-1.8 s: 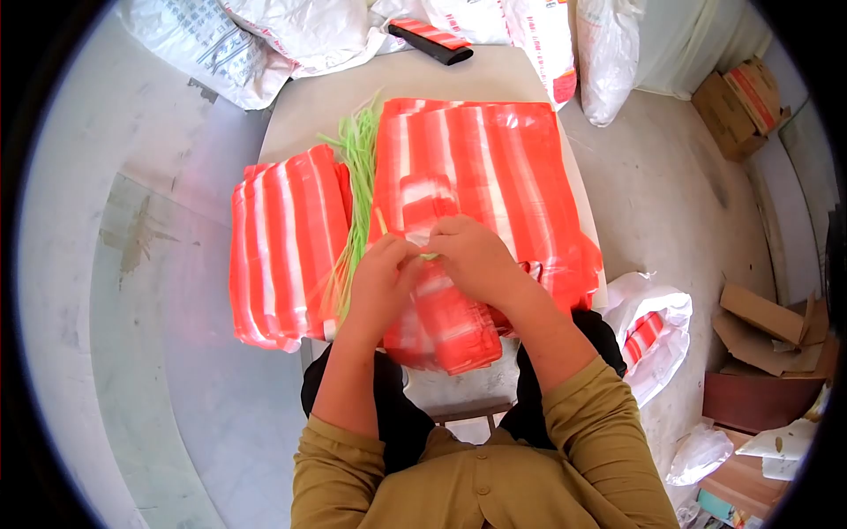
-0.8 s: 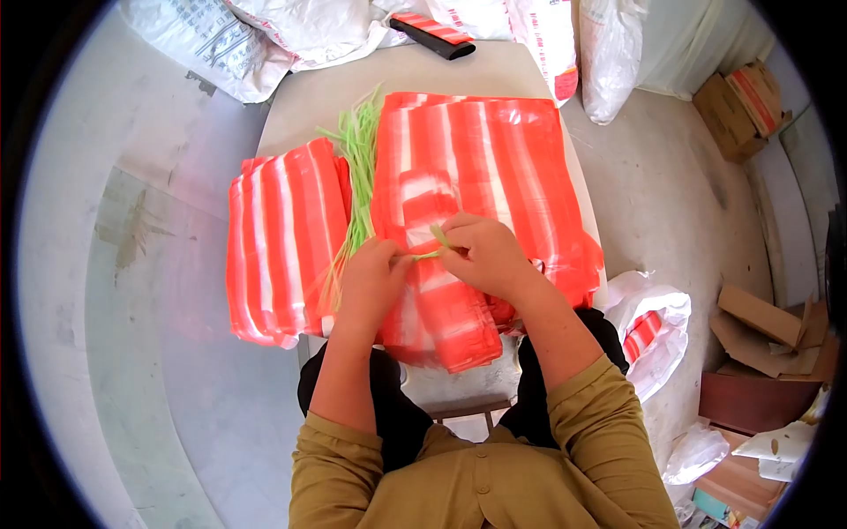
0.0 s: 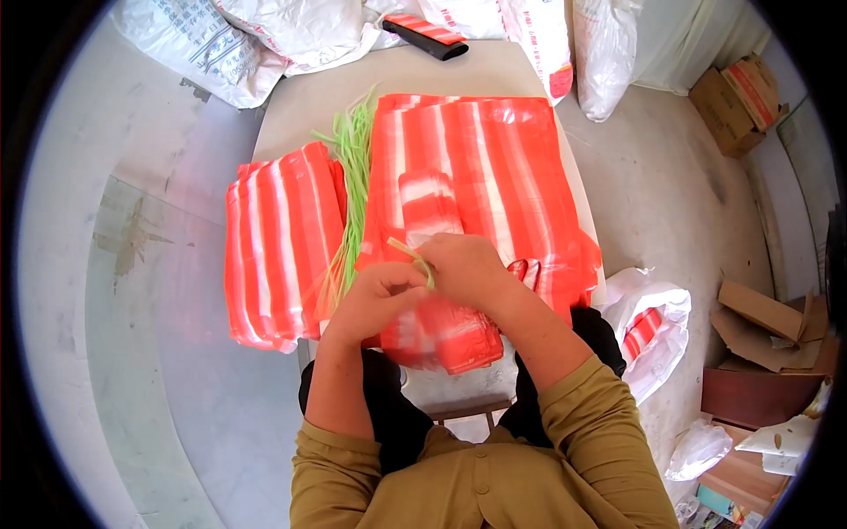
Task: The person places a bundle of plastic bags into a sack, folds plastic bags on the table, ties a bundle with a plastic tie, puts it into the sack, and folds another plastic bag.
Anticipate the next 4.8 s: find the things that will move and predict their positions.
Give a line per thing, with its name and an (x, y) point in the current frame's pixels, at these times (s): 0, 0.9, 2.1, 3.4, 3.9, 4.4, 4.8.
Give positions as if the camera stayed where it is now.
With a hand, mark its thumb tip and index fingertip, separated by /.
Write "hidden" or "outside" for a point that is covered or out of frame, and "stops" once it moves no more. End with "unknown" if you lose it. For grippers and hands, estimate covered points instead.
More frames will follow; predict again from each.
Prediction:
folded red-and-white striped bag bundle: (445, 278) (440, 280) (439, 272) (392, 258) (413, 247) (414, 243) (397, 263)
green plastic tie: (420, 262) (419, 251) (425, 255) (390, 253) (422, 247) (421, 241) (405, 267)
left hand: (420, 293)/(426, 294) (415, 260)/(412, 258) (388, 241)/(376, 231) (337, 236)/(364, 223) (387, 240)/(394, 224) (384, 242)/(396, 225) (360, 233)/(365, 223)
right hand: (424, 270)/(433, 263) (429, 254)/(418, 243) (462, 234)/(462, 191) (413, 276)/(413, 249) (426, 255)/(423, 247) (431, 248)/(430, 241) (419, 277)/(420, 266)

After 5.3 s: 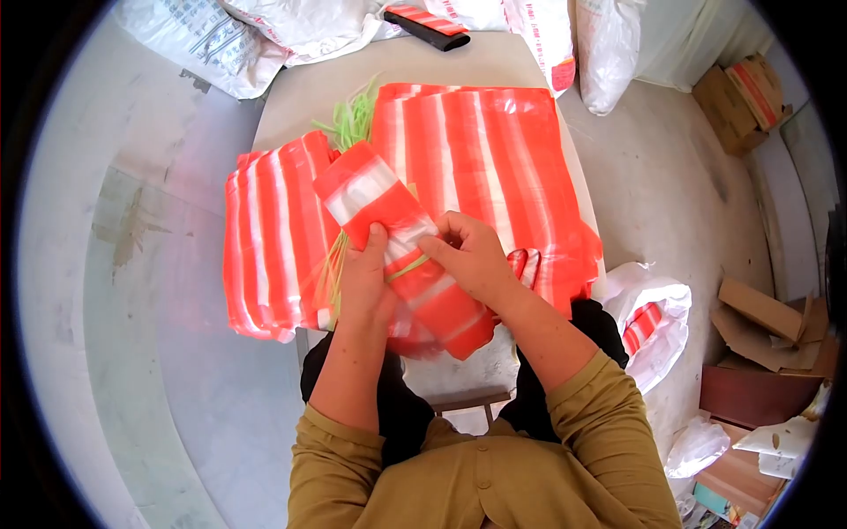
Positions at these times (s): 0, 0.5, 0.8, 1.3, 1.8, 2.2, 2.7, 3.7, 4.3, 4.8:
folded red-and-white striped bag bundle: (404, 251) (401, 249) (392, 250) (371, 249) (374, 249) (393, 247) (435, 272) (669, 370) (646, 345) (645, 342)
green plastic tie: (409, 266) (406, 261) (396, 250) (365, 239) (368, 239) (406, 254) (448, 273) (651, 354) (635, 337) (631, 340)
left hand: (369, 220)/(380, 210) (353, 220)/(366, 208) (335, 219)/(356, 205) (305, 221)/(324, 207) (310, 216)/(332, 201) (341, 219)/(353, 204) (321, 214)/(337, 197) (352, 220)/(363, 203) (342, 224)/(369, 210) (332, 220)/(366, 206)
right hand: (422, 241)/(427, 246) (426, 240)/(426, 248) (418, 279)/(415, 248) (430, 302)/(427, 246) (441, 302)/(433, 263) (434, 285)/(433, 231) (467, 293)/(463, 254) (646, 363)/(649, 355) (615, 358)/(634, 356) (598, 368)/(605, 352)

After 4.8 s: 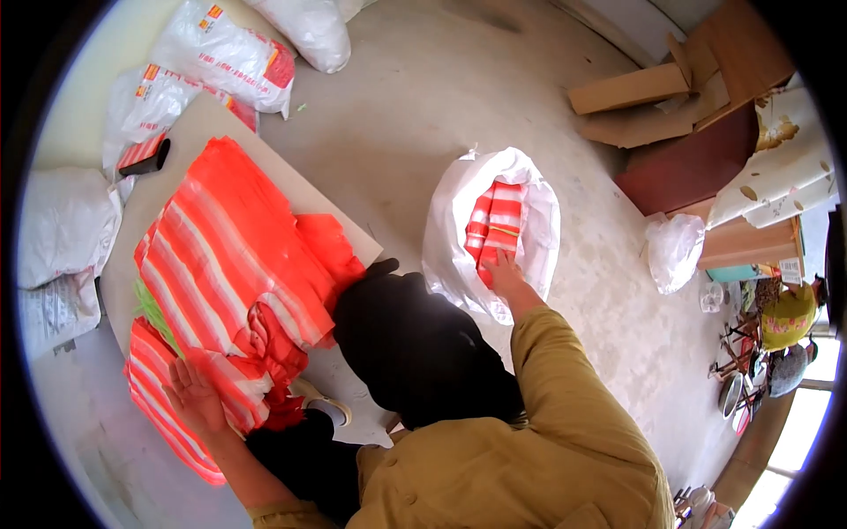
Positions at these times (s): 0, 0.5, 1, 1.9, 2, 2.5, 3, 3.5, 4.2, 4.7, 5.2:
folded red-and-white striped bag bundle: (500, 231) (454, 230) stops
red-and-white striped plastic bag: (225, 247) (225, 247) (225, 247) (233, 266) (234, 267) (232, 265) (232, 263) (230, 261) (224, 260) stops
left hand: (164, 387)/(170, 361) (160, 413)/(163, 396) (172, 383)/(184, 369) (191, 376)/(187, 360) (193, 379)/(187, 359) (194, 384)/(189, 362) (204, 395)/(189, 376) (222, 353)/(204, 341) (161, 375)/(171, 354) (167, 375)/(178, 358) (158, 371)/(165, 347)
right hand: (490, 282)/(486, 262) (451, 188)/(447, 176) (225, 354)/(205, 336) (234, 359)/(221, 353) (238, 358)/(226, 352) (246, 360)/(227, 359) (247, 338)/(234, 338) (226, 332)/(227, 326) (214, 326)/(214, 317) (204, 316)/(207, 306) (202, 296)/(205, 298)

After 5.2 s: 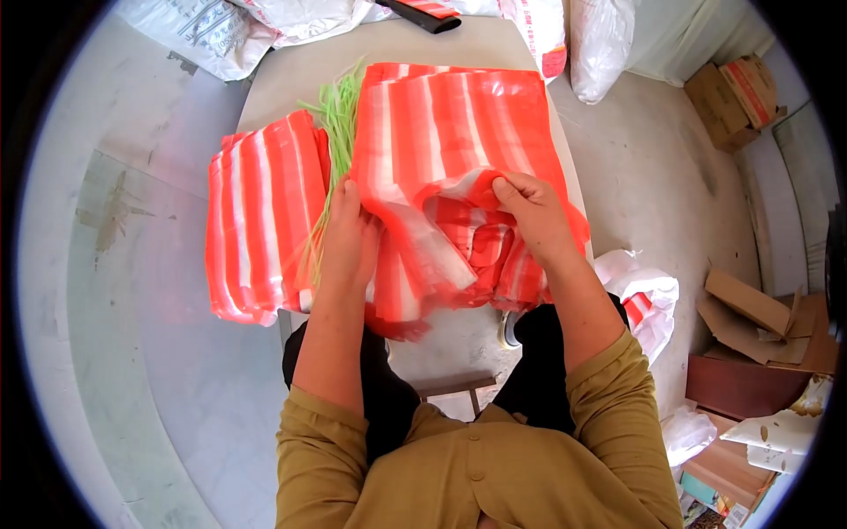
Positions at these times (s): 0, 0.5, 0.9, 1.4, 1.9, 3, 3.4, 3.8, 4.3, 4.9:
red-and-white striped plastic bag: (454, 153) (456, 155) (450, 171) (453, 162) (462, 164) (446, 159) (455, 155) (453, 155) (454, 151) (461, 154)
left hand: (343, 178)/(361, 166) (368, 192)/(354, 183) (380, 273)/(368, 220) (399, 230)/(409, 209) (373, 269)/(383, 258) (405, 208)/(420, 208) (391, 205)/(386, 181) (404, 218)/(409, 196) (444, 236)/(455, 217) (450, 247)/(464, 216)
right hand: (496, 180)/(479, 181) (488, 192)/(476, 193) (478, 253)/(464, 245) (479, 264)/(470, 259) (473, 267)/(471, 262) (432, 254)/(418, 218) (460, 204)/(448, 183) (467, 206)/(447, 183) (480, 225)/(466, 216) (484, 233)/(489, 230)

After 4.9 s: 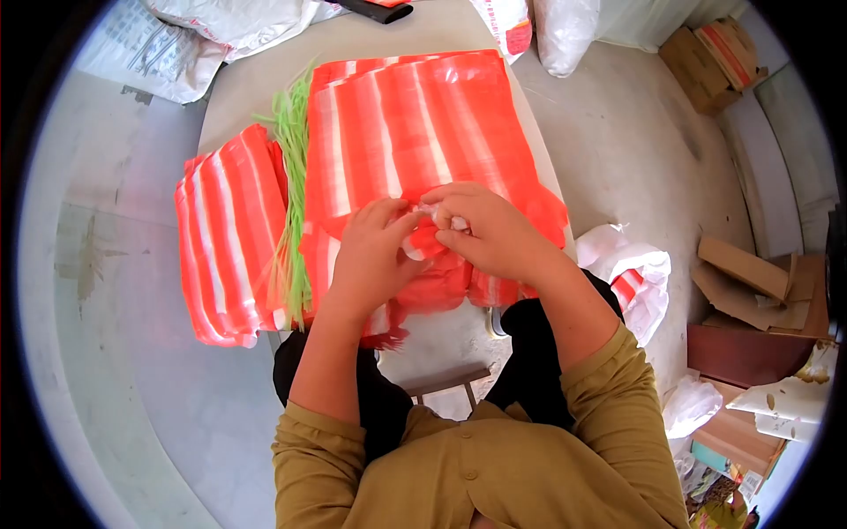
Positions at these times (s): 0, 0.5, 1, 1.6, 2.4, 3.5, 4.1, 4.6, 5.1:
red-and-white striped plastic bag: (410, 152) (434, 152) (430, 145) (425, 155) (412, 148) stops
left hand: (412, 252)/(422, 218) (399, 228)/(416, 206) (393, 227)/(408, 202) (403, 245)/(421, 221) (405, 255)/(416, 239) (416, 222)/(407, 209) (413, 239)/(417, 210) (401, 226)/(413, 204) (392, 225)/(402, 206)
right hand: (445, 235)/(449, 231) (544, 138)/(529, 131) (525, 140)/(521, 130) (524, 210)/(505, 200) (442, 202)/(429, 173) (456, 214)/(435, 198) (456, 230)/(431, 214) (458, 222)/(432, 207) (450, 215)/(433, 202)

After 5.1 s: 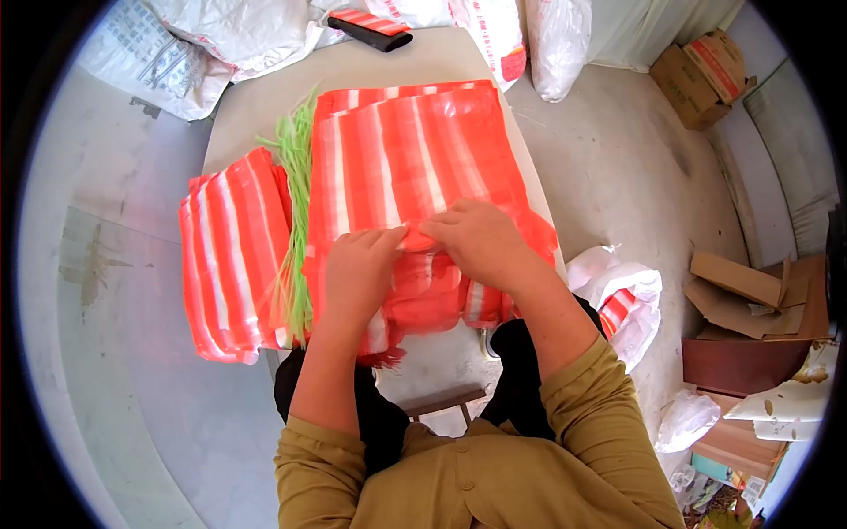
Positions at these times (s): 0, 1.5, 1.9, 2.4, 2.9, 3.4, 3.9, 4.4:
red-and-white striped plastic bag: (412, 176) (402, 215) (402, 213) (403, 217) (400, 220) (395, 221) (394, 216) (402, 222)
left hand: (392, 250)/(401, 232) (353, 272)/(348, 275) (351, 270)/(344, 274) (348, 270)/(342, 279) (342, 274)/(333, 281) (341, 295)/(338, 273) (351, 305)/(353, 270) (320, 276)/(320, 277)
right hand: (446, 241)/(430, 228) (487, 243)/(484, 224) (488, 239)/(493, 229) (486, 229)/(491, 228) (487, 225)/(489, 223) (506, 268)/(483, 236) (511, 243)/(484, 225) (501, 222)/(500, 220)

